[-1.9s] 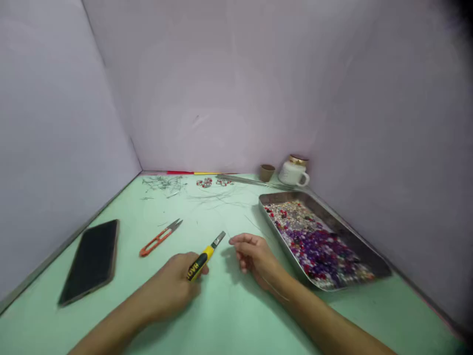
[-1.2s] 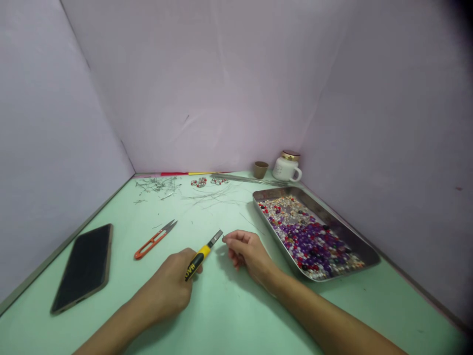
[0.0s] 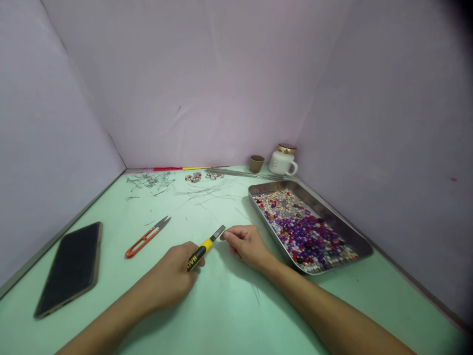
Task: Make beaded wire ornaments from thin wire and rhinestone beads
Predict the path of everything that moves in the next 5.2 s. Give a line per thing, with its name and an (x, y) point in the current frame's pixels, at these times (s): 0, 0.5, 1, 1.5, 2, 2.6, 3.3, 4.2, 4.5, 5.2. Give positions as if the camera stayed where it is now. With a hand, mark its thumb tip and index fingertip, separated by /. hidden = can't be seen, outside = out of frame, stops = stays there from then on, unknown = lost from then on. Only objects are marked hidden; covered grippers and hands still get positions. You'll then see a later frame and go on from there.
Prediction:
yellow and black pliers: (204, 248) (191, 244) (203, 250) (191, 242) (204, 248) (165, 219) (192, 240) (205, 256) (196, 248) (200, 256)
long thin wire strand: (235, 248) (235, 248) (235, 248) (239, 246) (245, 255) (243, 255) (239, 256) (232, 246) stops
left hand: (191, 274)/(200, 267) (188, 272)/(197, 259) (186, 280)/(200, 271) (185, 273)/(196, 260) (185, 279)/(199, 273) (164, 246)/(172, 235) (177, 268)/(187, 261) (182, 285)/(199, 273) (181, 274)/(187, 269) (177, 285)/(187, 275)

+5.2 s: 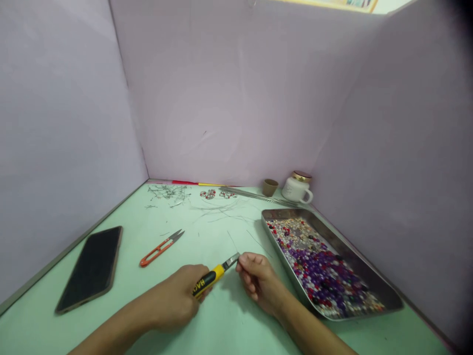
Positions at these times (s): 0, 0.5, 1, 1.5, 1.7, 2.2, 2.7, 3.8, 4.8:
yellow and black pliers: (214, 275) (207, 263) (209, 267) (205, 263) (203, 261) (203, 259) (199, 258) (205, 261) (214, 268)
long thin wire strand: (245, 270) (249, 273) (250, 275) (252, 277) (252, 278) (252, 280) (252, 281) (254, 286) (254, 287)
left hand: (191, 302)/(201, 294) (193, 296)/(204, 284) (194, 298)/(202, 290) (194, 298)/(198, 284) (192, 293)/(196, 278) (189, 288)/(196, 283) (196, 281)/(195, 277) (203, 285)/(199, 282) (205, 290)/(203, 292)

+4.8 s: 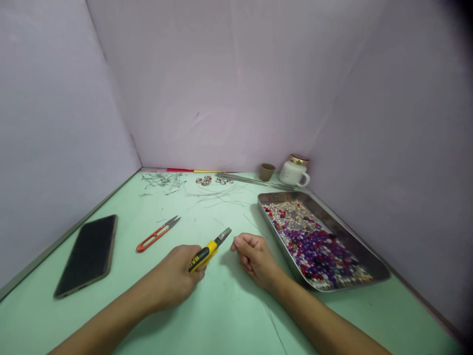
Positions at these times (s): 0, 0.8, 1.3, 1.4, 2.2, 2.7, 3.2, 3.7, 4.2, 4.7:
yellow and black pliers: (208, 251) (205, 251) (206, 253) (206, 253) (206, 252) (206, 251) (201, 247) (197, 243) (202, 252) (203, 253)
long thin wire strand: (248, 266) (249, 265) (248, 267) (248, 267) (264, 279) (262, 277) (257, 268) (255, 273) stops

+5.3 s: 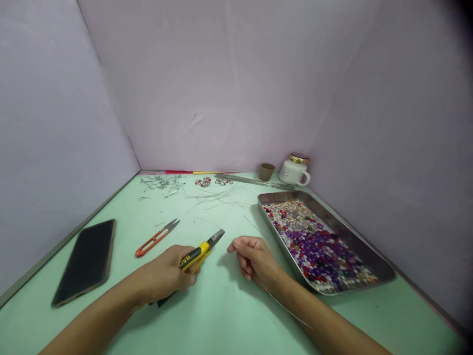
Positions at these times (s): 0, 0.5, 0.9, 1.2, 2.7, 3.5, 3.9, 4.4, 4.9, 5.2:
yellow and black pliers: (200, 253) (192, 244) (207, 254) (205, 251) (209, 257) (208, 255) (204, 251) (209, 255) stops
long thin wire strand: (253, 274) (246, 259) (242, 250) (241, 247) (238, 237) (236, 237) (239, 241) (236, 239) stops
left hand: (194, 279)/(189, 271) (192, 269)/(187, 263) (198, 278)/(198, 276) (197, 273)/(199, 273) (204, 275)/(202, 278) (202, 274)/(198, 276) (202, 274)/(201, 274) (208, 279)/(206, 280) stops
right hand: (234, 239)/(230, 250) (232, 240)/(232, 255) (233, 237)/(232, 255) (232, 237)/(233, 255) (237, 240)/(241, 248) (236, 236)/(240, 248) (238, 240)/(237, 252) (236, 240)/(236, 252) (237, 235)/(239, 248) (237, 236)/(242, 247)

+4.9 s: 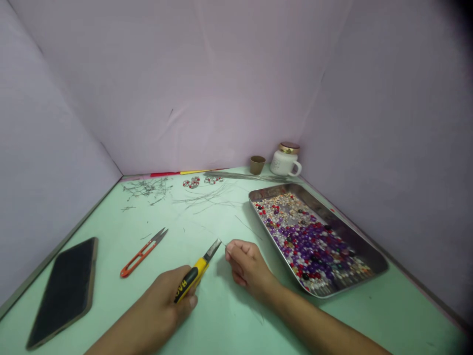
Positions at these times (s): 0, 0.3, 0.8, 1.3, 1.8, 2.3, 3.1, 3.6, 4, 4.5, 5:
yellow and black pliers: (197, 272) (199, 274) (198, 276) (198, 275) (198, 276) (194, 271) (199, 279) (195, 272) (194, 271) (189, 273) (183, 269)
long thin wire strand: (227, 248) (226, 248) (227, 249) (227, 248) (225, 248) (225, 251) (225, 249) (225, 251) (224, 251) (224, 258) (220, 262)
left hand: (195, 296)/(190, 300) (196, 297)/(193, 302) (198, 302)/(193, 305) (193, 301)/(187, 304) (191, 297)/(186, 304) (190, 293)/(184, 297) (196, 297)/(189, 305) (191, 297)/(186, 299) (189, 292)/(187, 298) (186, 299)/(182, 300) (181, 292)/(178, 294)
right hand: (227, 246)/(229, 259) (226, 248)/(232, 260) (226, 249)/(232, 262) (228, 248)/(233, 260) (226, 249)/(231, 262) (227, 249)/(231, 262) (226, 249)/(232, 264) (227, 248)/(231, 262) (227, 250)/(231, 263) (224, 254)/(226, 267) (219, 260)/(221, 274)

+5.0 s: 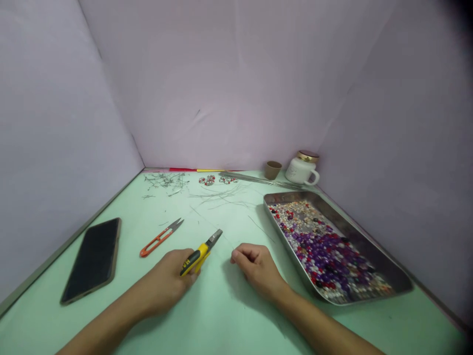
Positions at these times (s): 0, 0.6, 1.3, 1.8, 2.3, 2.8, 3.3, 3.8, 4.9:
yellow and black pliers: (200, 254) (192, 258) (190, 256) (192, 249) (178, 237) (138, 213) (196, 260) (198, 258) (205, 266)
long thin wire strand: (234, 253) (233, 246) (235, 248) (237, 250) (238, 254) (239, 254) (244, 258) (246, 264) (259, 289)
left hand: (196, 275)/(193, 277) (193, 275)/(194, 271) (193, 272)/(191, 270) (192, 265)/(188, 266) (182, 252)/(177, 253) (157, 223)/(150, 225) (199, 282)/(196, 281) (198, 279)/(193, 278) (199, 290)/(195, 286)

